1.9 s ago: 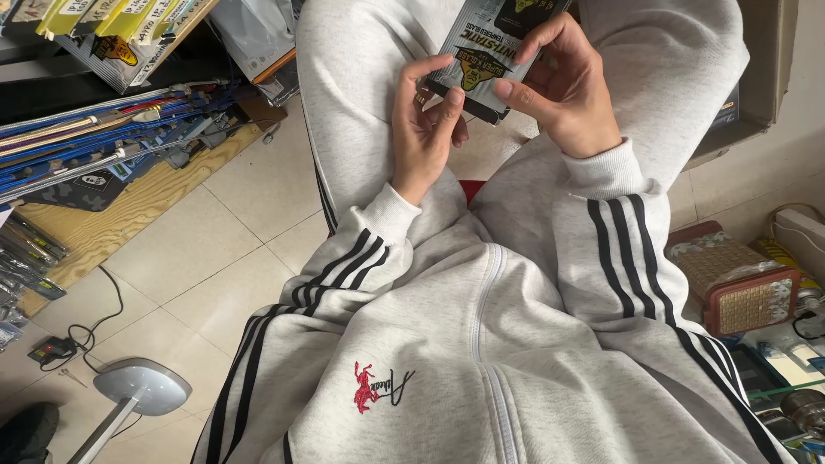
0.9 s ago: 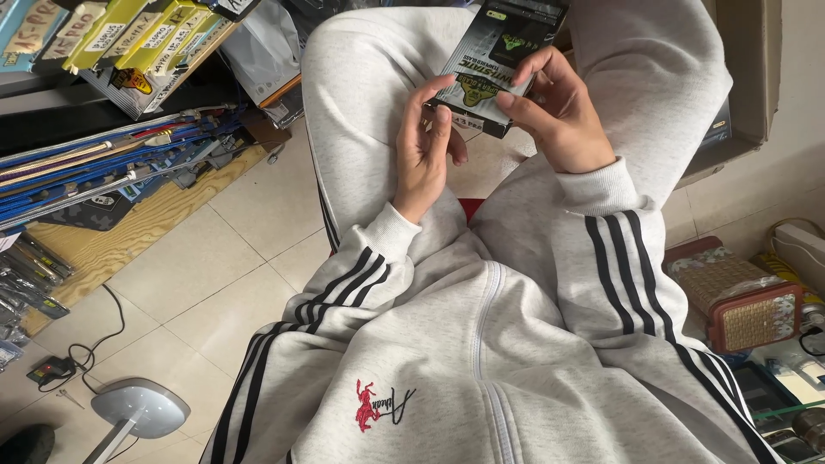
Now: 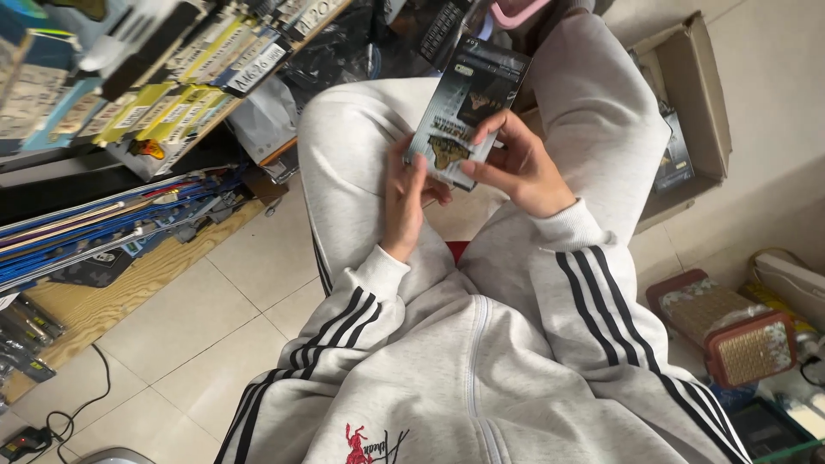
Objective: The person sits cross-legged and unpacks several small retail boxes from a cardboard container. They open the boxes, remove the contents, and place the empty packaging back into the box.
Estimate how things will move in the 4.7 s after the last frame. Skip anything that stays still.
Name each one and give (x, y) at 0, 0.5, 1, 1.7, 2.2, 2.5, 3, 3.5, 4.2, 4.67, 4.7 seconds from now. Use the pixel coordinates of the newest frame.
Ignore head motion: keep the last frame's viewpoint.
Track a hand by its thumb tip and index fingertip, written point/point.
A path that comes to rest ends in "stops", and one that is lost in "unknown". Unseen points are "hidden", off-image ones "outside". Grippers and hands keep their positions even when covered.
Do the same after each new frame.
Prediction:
silver anti-static screen protector box: (467, 113) (429, 122) (190, 252) (135, 162) stops
silver anti-static screen protector box: (673, 152) (673, 152) (673, 152) (673, 152) (673, 152) (673, 152) (682, 136) (688, 139) (693, 139) (716, 82) (693, 81)
left hand: (417, 154)/(417, 133) (400, 184)/(396, 159) (201, 310)/(191, 292) (131, 180)/(187, 181) (368, 219)/(331, 189) (438, 219)/(368, 167) (451, 170)/(404, 116) (455, 168)/(408, 116) (450, 185)/(405, 135) (465, 179)/(464, 152) (467, 176)/(473, 156)
right hand: (458, 166)/(469, 136) (511, 106)/(541, 55) (494, 112)/(489, 92) (476, 125)/(468, 115) (722, 77)/(710, 74) (652, 163)/(654, 181) (677, 141)/(642, 151) (671, 151)/(651, 155) (687, 160)/(669, 159) (688, 104)/(676, 72) (671, 107)/(662, 72)

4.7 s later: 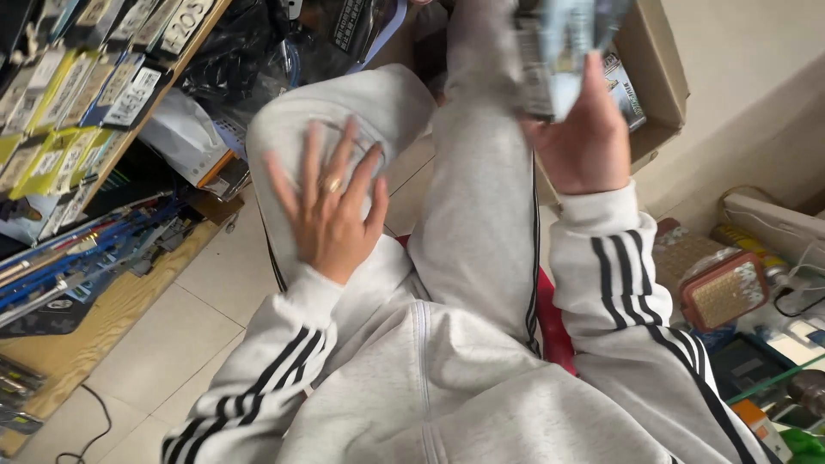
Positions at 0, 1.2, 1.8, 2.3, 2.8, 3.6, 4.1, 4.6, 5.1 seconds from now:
silver anti-static screen protector box: (567, 49) (329, 120) (286, 132) (313, 181) (237, 143) (231, 147) (186, 152) (263, 169) (339, 246)
white protective sleeve: hidden hidden hidden hidden hidden hidden (420, 103) (453, 128) (383, 190)
black Super Glass screen protector: hidden hidden hidden hidden hidden (406, 143) (488, 95) (538, 63) (410, 111)
left hand: (380, 176)/(381, 154) (294, 144)/(337, 127) (322, 138)/(338, 119) (371, 183)/(355, 140) (318, 156)/(330, 152) (326, 154)/(333, 140) (293, 144)/(298, 119) (360, 150)/(233, 98) (368, 168)/(402, 178)
right hand: (574, 73)/(561, 34) (394, 123)/(382, 97) (361, 192)/(359, 141) (381, 152)/(381, 130) (382, 151)/(393, 142) (384, 141)/(398, 124) (459, 88)/(486, 81) (527, 63)/(567, 38) (405, 119)/(425, 83)

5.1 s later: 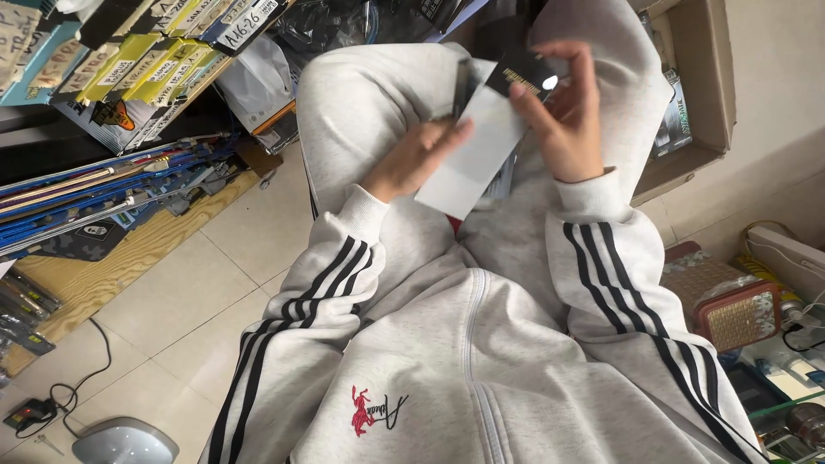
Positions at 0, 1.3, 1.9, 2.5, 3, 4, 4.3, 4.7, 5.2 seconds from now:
white protective sleeve: (472, 152) (464, 160) (455, 162) (447, 154) (451, 164) (447, 163) (441, 154) (443, 156) (433, 138)
black Super Glass screen protector: (518, 77) (511, 77) (515, 84) (487, 70) (513, 80) (508, 82) (492, 76) (490, 72) (459, 54)
left hand: (470, 125)/(484, 146) (468, 133)/(430, 148) (467, 131)/(439, 153) (455, 118)/(437, 144) (466, 133)/(456, 155) (460, 134)/(441, 155) (452, 122)/(440, 145) (450, 124)/(439, 148) (426, 102)/(439, 97)
right hand: (514, 84)/(540, 52) (529, 74)/(547, 65) (532, 76)/(547, 71) (494, 110)/(482, 78) (511, 96)/(519, 42) (513, 96)/(505, 60) (505, 100)/(501, 57) (521, 90)/(540, 36) (476, 143)/(457, 105)

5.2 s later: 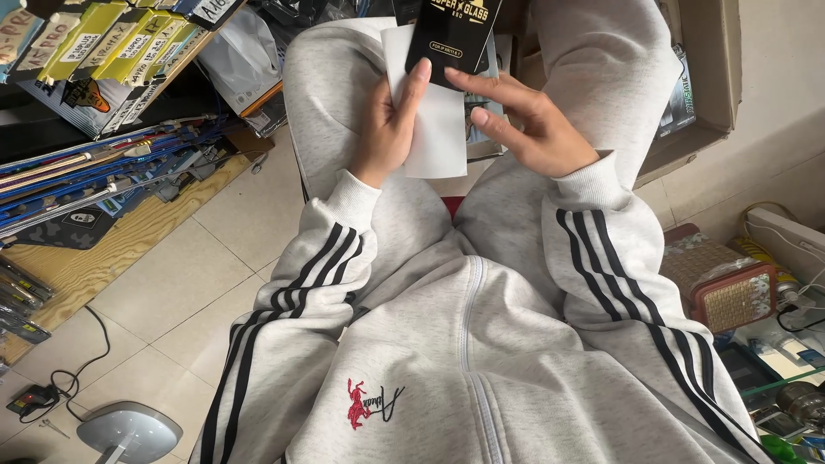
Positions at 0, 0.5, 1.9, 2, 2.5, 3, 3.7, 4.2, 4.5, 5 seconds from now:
white protective sleeve: (429, 113) (443, 140) (439, 136) (439, 136) (440, 137) (430, 113) (436, 119) (441, 130) (436, 121) (440, 134)
black Super Glass screen protector: (458, 19) (502, 55) (505, 51) (507, 47) (506, 58) (460, 24) (473, 30) (491, 47) (479, 35) (499, 53)
left hand: (421, 73)/(435, 68) (458, 104)/(432, 132) (455, 102)/(431, 128) (453, 101)/(446, 120) (458, 104)/(424, 130) (424, 78)/(435, 66) (438, 82)/(413, 115) (451, 96)/(437, 121) (442, 87)/(440, 107) (459, 101)/(438, 125)
right hand: (475, 118)/(455, 76) (533, 55)/(540, 4) (494, 82)/(483, 30) (496, 82)/(475, 42) (548, 40)/outside (473, 117)/(456, 65) (510, 71)/(486, 57) (495, 81)/(518, 10) (469, 140)/(453, 72) (510, 67)/(529, 7)

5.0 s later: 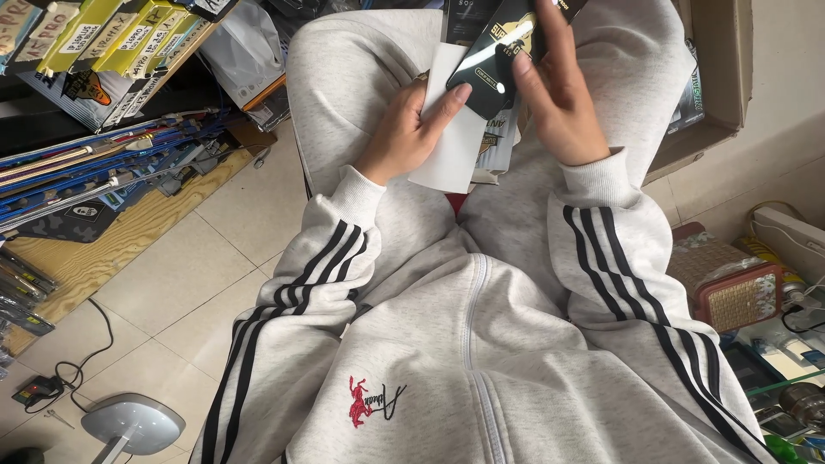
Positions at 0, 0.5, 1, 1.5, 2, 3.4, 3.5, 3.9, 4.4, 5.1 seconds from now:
silver anti-static screen protector box: (498, 135) (498, 135) (498, 135) (498, 135) (498, 135) (498, 135) (498, 135) (498, 135) (498, 135) (524, 73)
white protective sleeve: (446, 129) (444, 123) (445, 118) (453, 126) (455, 130) (456, 130) (457, 130) (457, 131) (455, 133) (470, 131)
black Super Glass screen protector: (508, 45) (496, 40) (497, 31) (591, 24) (571, 28) (504, 54) (503, 55) (500, 60) (491, 69) hidden
left hand: (466, 95)/(444, 119) (459, 89)/(438, 115) (457, 87)/(438, 112) (467, 100)/(474, 94) (477, 104)/(476, 108) (472, 92)/(465, 110) (472, 91)/(454, 116) (472, 93)/(463, 114) (471, 95)/(457, 115) (474, 104)/(489, 90)
right hand: (519, 60)/outside (530, 52)/(511, 6) (561, 31)/outside (625, 11)/outside (590, 28)/(595, 20) (547, 38)/(556, 5) (551, 36)/(566, 1) (550, 35)/(545, 15) (523, 53)/(532, 71) (581, 22)/(588, 9)

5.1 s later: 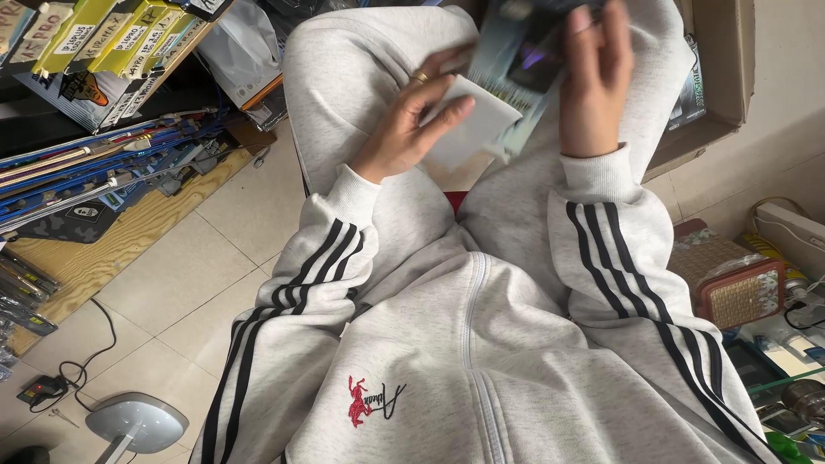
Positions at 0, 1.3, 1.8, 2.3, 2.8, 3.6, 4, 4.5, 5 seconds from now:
silver anti-static screen protector box: (518, 71) (649, 11) (648, 12) (649, 11) (566, 21) (523, 17) (483, 32) (460, 64) (467, 74)
white protective sleeve: (467, 129) (438, 17) (449, 30) (450, 31) (418, 38) (402, 27) hidden hidden hidden
left hand: (470, 102)/(486, 88) (393, 40)/(379, 42) (420, 54)/(400, 45) (424, 51)/(394, 54) (422, 53)/(407, 48) (418, 55)/outside (452, 110)/(385, 0) (487, 124)/(430, 16) (423, 112)/(409, 9)
right hand: (579, 18)/(585, 5) (709, 13)/outside (697, 9)/outside (708, 12)/outside (613, 8)/outside (566, 25)/outside (539, 44)/(544, 27) (510, 70)/(501, 19) (467, 151)/(497, 11)

